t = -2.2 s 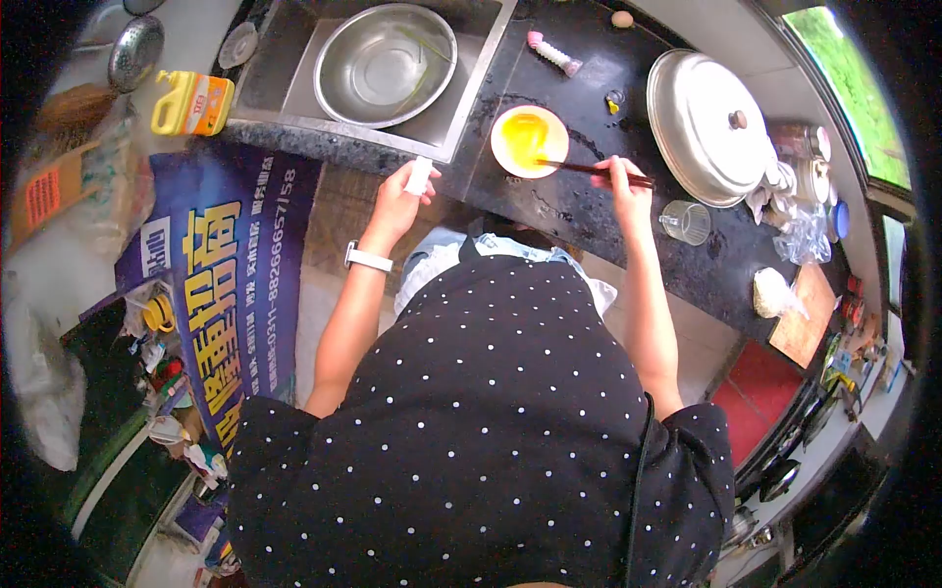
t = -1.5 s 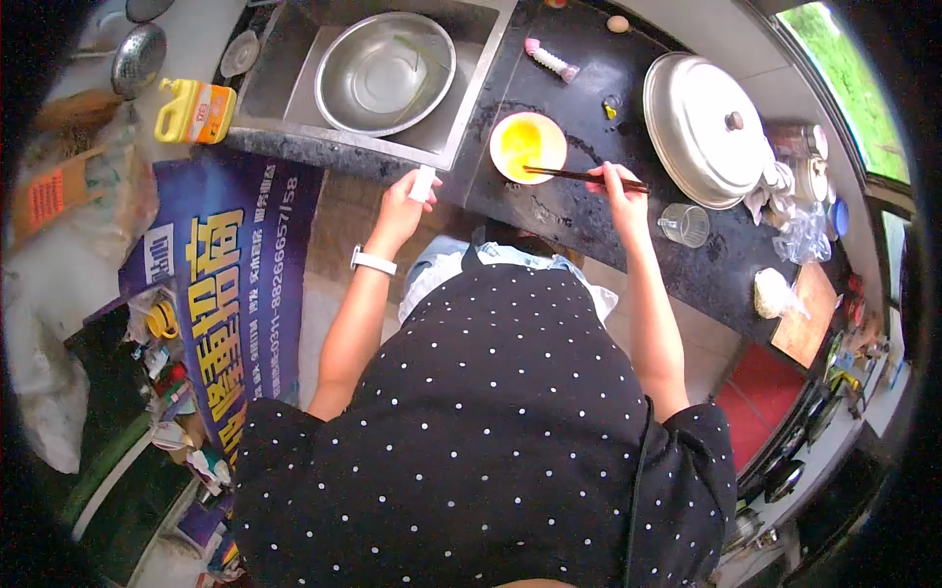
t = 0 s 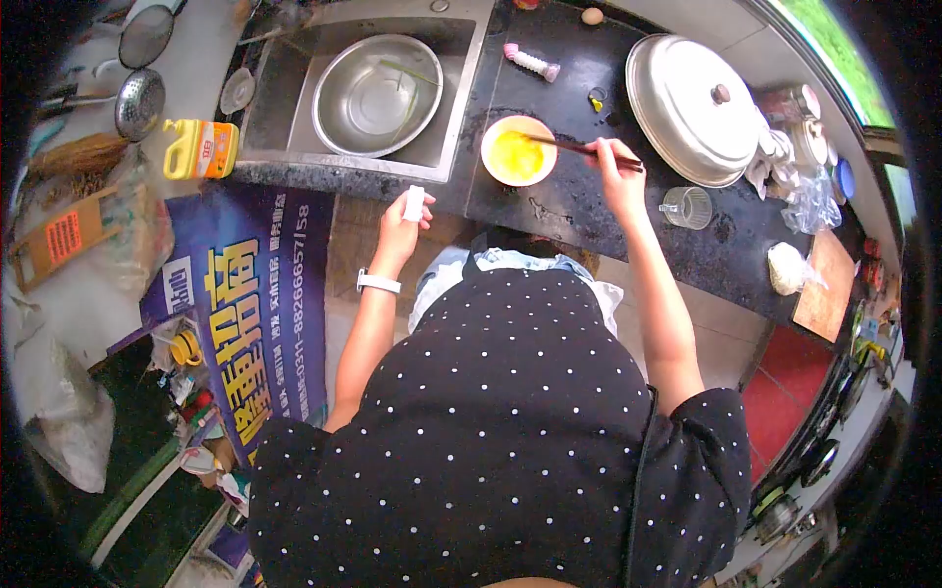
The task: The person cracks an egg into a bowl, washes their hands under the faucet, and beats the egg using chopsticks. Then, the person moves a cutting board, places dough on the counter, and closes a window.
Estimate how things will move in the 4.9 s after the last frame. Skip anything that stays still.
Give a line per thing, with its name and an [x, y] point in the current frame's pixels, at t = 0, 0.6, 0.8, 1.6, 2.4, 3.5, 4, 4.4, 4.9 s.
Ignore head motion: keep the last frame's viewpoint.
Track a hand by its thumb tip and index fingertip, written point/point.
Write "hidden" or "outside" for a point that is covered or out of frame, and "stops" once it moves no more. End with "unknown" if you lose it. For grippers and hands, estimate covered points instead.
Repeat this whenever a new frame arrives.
pair of dark chopsticks: [584, 150] [579, 162] [582, 155] [578, 170] [579, 168] [587, 159] [583, 170] [589, 159] [590, 162]

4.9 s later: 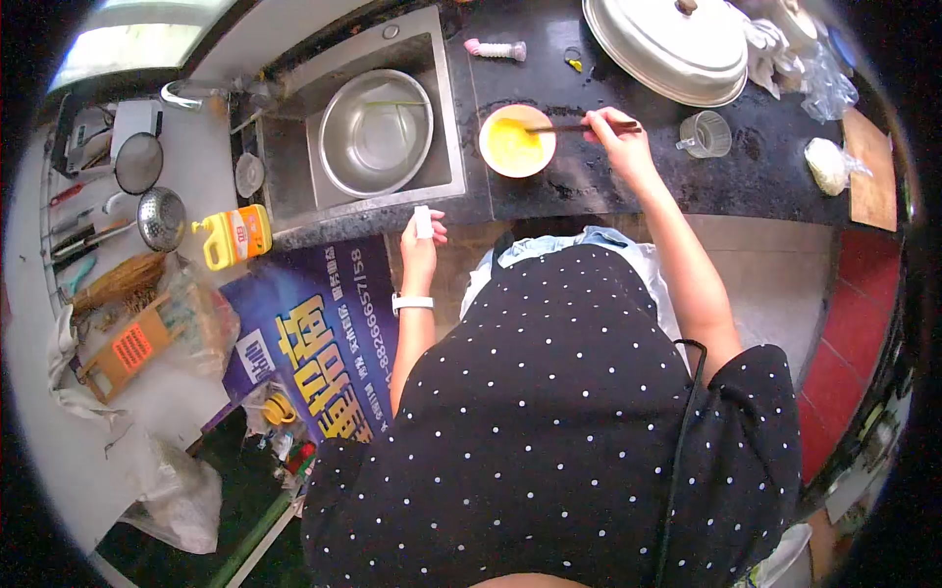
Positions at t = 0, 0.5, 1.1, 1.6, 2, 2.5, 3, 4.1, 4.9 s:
pair of dark chopsticks: [583, 128] [580, 135] [574, 137] [567, 143] [570, 124] [567, 121] [570, 136] [563, 134] [563, 133]
folded white tissue: [422, 222] [421, 221] [423, 220] hidden hidden hidden [247, 209] [380, 224] hidden
left hand: [423, 211]/[441, 216] [423, 212]/[439, 214] [431, 216]/[438, 217] [339, 251]/[338, 248] [352, 226]/[348, 219] [363, 231]/[363, 214] [282, 224]/[274, 207] [375, 230]/[380, 211] [338, 203]/[338, 197]

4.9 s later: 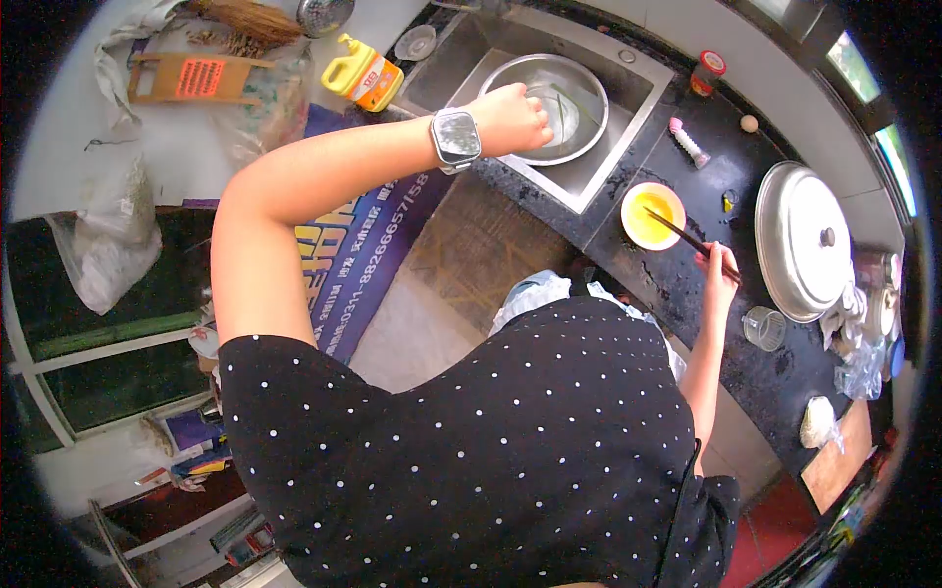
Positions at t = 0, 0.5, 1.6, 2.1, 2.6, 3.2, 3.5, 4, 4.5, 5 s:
left hand: [524, 134]/[529, 131] [550, 151]/[557, 145] [544, 231]/[558, 215] [541, 228]/[555, 212] [544, 232]/[554, 218] [541, 231]/[553, 219] [539, 230]/[550, 217] [541, 229]/[549, 217] [535, 230]/[547, 216] [534, 234]/[544, 220]

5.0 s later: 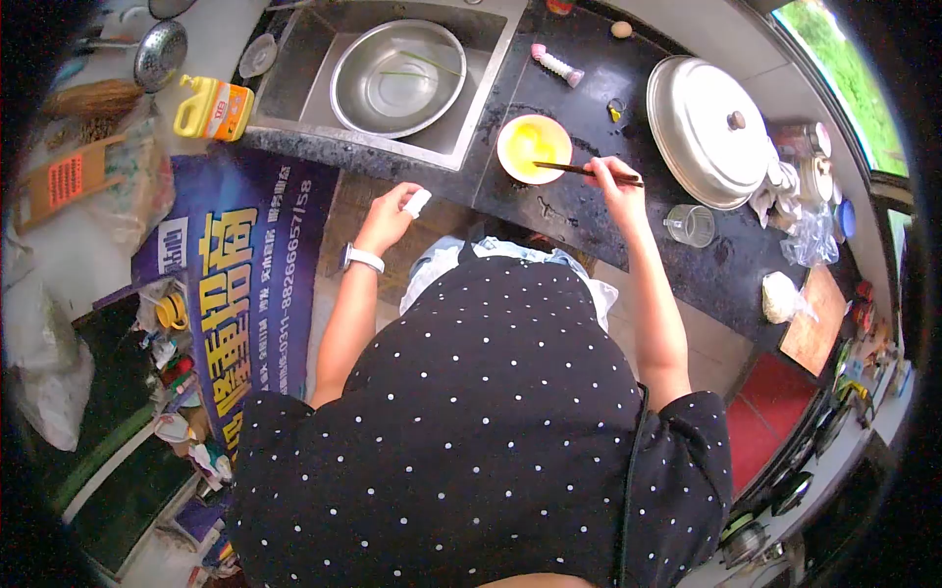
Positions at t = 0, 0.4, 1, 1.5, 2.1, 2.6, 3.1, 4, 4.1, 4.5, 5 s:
left hand: [413, 208]/[419, 190] [414, 203]/[421, 189] [413, 192]/[416, 186] [405, 199]/[411, 190] [408, 197]/[413, 190] [417, 197]/[421, 187] [421, 198]/[424, 188] [427, 193]/[429, 184] stops

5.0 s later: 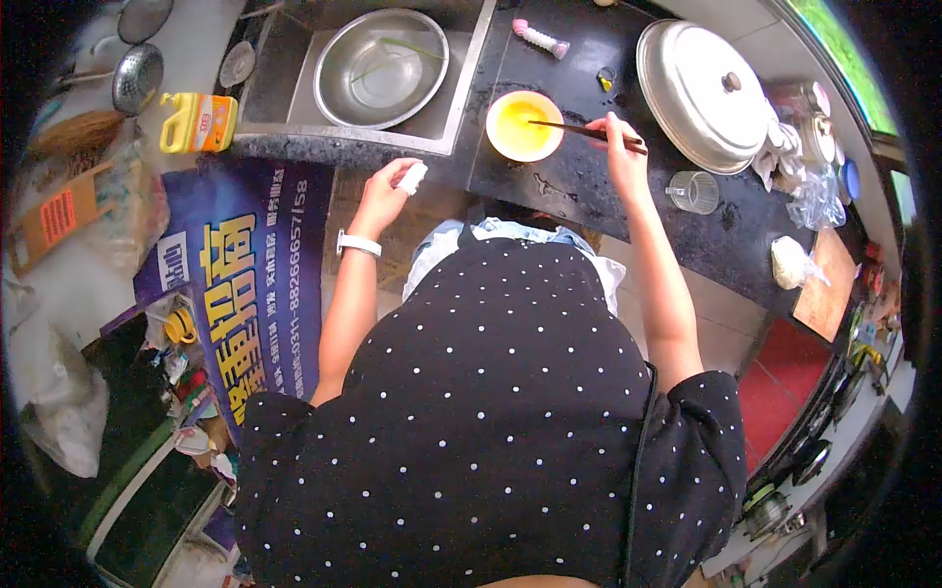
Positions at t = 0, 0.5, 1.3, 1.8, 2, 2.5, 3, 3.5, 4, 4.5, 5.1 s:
pair of dark chopsticks: [589, 131] [587, 131] [581, 140] [585, 141] [583, 149] [581, 151] [576, 146] [576, 136] [579, 145] [582, 139] [570, 145]
right hand: [605, 119]/[592, 130] [601, 121]/[588, 128] [594, 135]/[589, 141] [599, 134]/[595, 142] [597, 136]/[594, 144] [597, 135]/[593, 145] [591, 129]/[587, 142] [587, 127]/[590, 138] [588, 132]/[590, 141] [593, 132]/[588, 137] [577, 137]/[577, 138]

